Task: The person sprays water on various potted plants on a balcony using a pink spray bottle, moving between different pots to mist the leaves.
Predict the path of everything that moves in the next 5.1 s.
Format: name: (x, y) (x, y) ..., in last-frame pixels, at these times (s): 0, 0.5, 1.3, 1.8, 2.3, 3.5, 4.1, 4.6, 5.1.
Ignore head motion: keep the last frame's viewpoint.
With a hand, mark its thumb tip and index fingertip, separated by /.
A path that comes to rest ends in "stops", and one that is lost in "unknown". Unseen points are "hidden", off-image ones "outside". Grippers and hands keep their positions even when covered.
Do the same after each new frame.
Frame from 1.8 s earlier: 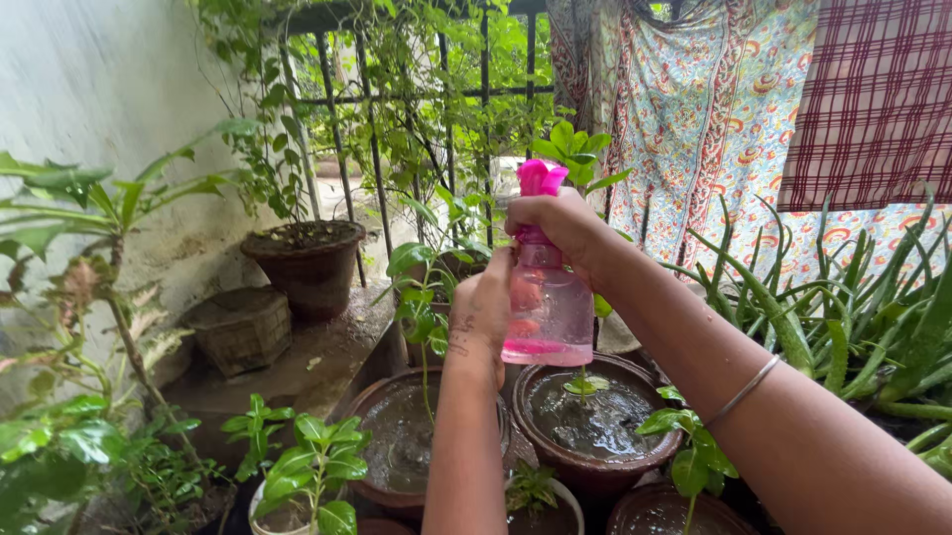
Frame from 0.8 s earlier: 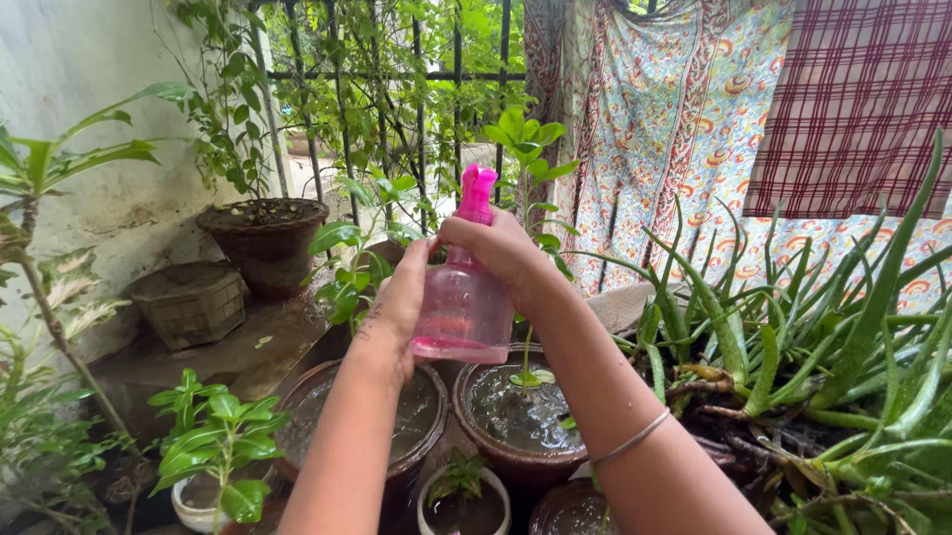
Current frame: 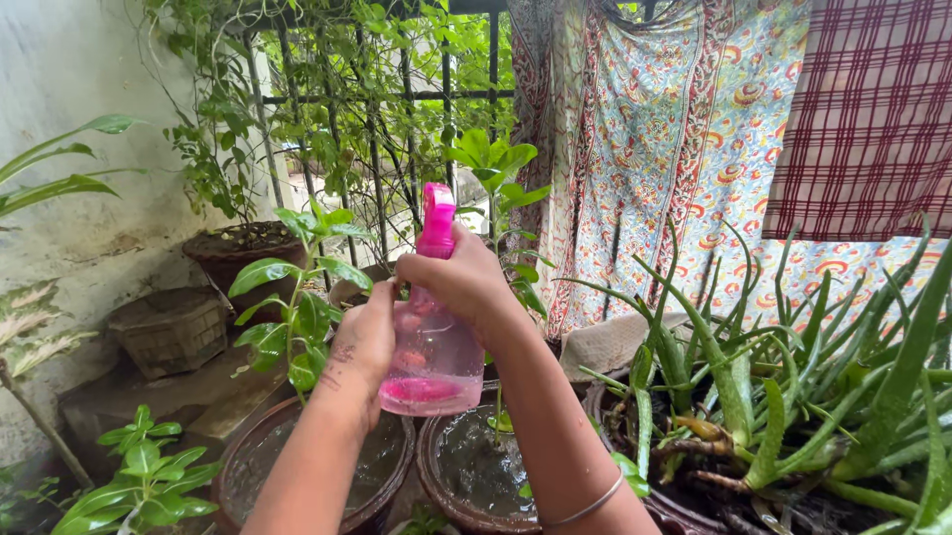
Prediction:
pink spray bottle: (434, 317) (451, 316) (458, 249) (429, 209) (420, 174) (427, 170) (468, 173) (485, 203) (463, 256)
left hand: (383, 281)/(430, 308) (408, 286)/(439, 311) (419, 207)/(443, 245) (389, 160)/(427, 204) (382, 114)/(405, 176) (389, 117)/(400, 182) (429, 114)/(455, 175) (442, 155)/(463, 204) (425, 205)/(457, 242)
right hand: (403, 269)/(420, 254) (429, 268)/(439, 252) (432, 190)/(442, 179) (398, 151)/(407, 148) (388, 111)/(397, 101) (392, 101)/(399, 78) (435, 104)/(439, 94) (458, 142)/(473, 125) (432, 197)/(448, 176)

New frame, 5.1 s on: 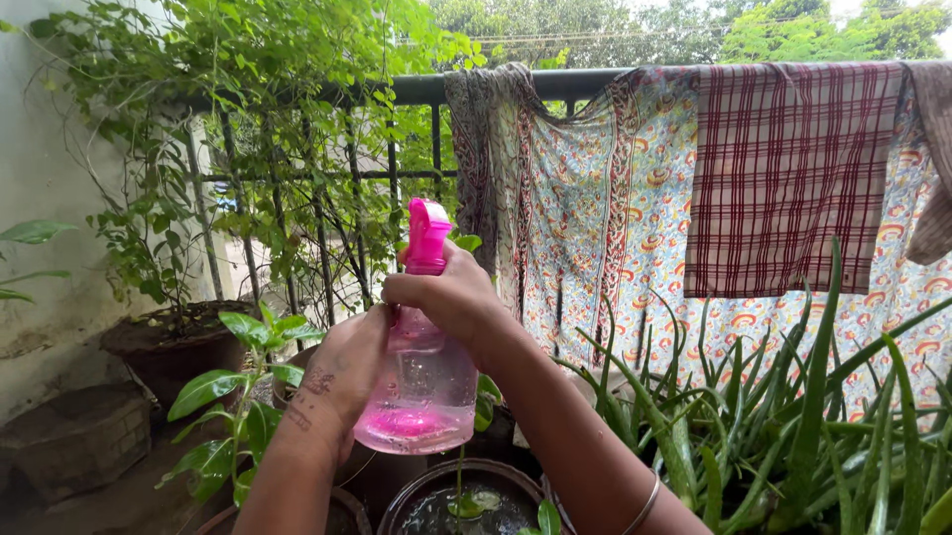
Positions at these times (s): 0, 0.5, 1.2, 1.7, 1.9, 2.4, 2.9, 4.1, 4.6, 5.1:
pink spray bottle: (421, 345) (416, 398) (396, 421) (401, 421) (415, 418) (453, 406) (463, 413) (468, 399) (458, 399) (460, 411)
left hand: (381, 298)/(414, 330) (386, 353)/(405, 388) (364, 389)/(389, 417) (369, 395)/(396, 416) (387, 395)/(411, 413) (425, 381)/(446, 399) (440, 389)/(463, 409) (436, 353)/(470, 381) (429, 358)/(460, 384) (423, 377)/(454, 401)
right hand: (388, 292)/(403, 268) (389, 346)/(399, 315) (360, 379)/(367, 355) (364, 383)/(369, 357) (376, 379)/(377, 352) (419, 367)/(420, 336) (438, 376)/(438, 353) (443, 353)/(439, 324) (436, 352)/(434, 327) (439, 365)/(436, 348)

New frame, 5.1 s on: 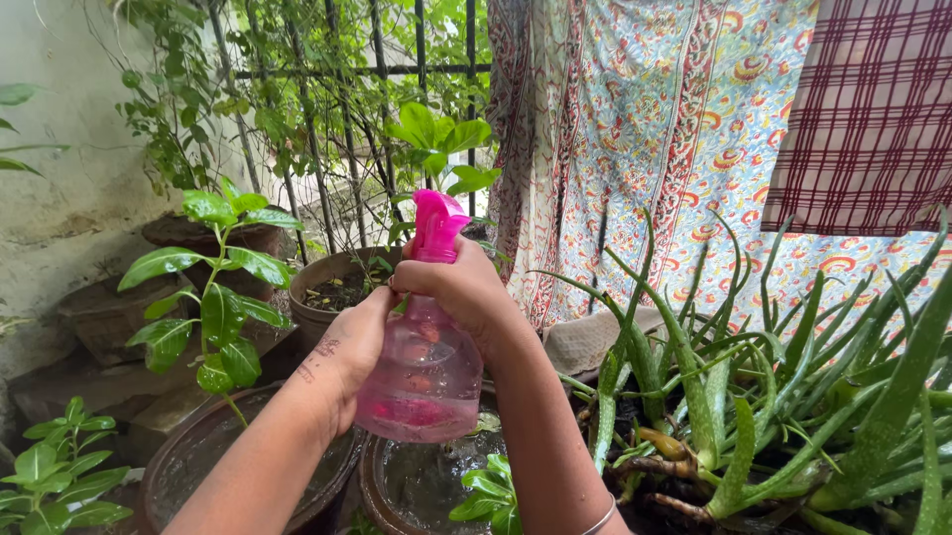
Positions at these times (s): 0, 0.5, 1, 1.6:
pink spray bottle: (427, 330) (399, 344) (384, 369) (397, 370)
left hand: (386, 289)/(425, 319) (362, 301)/(395, 328) (355, 337)/(381, 358) (368, 338)/(395, 358)
right hand: (401, 277)/(408, 260) (371, 294)/(383, 277) (353, 326)/(364, 313) (367, 326)/(371, 311)

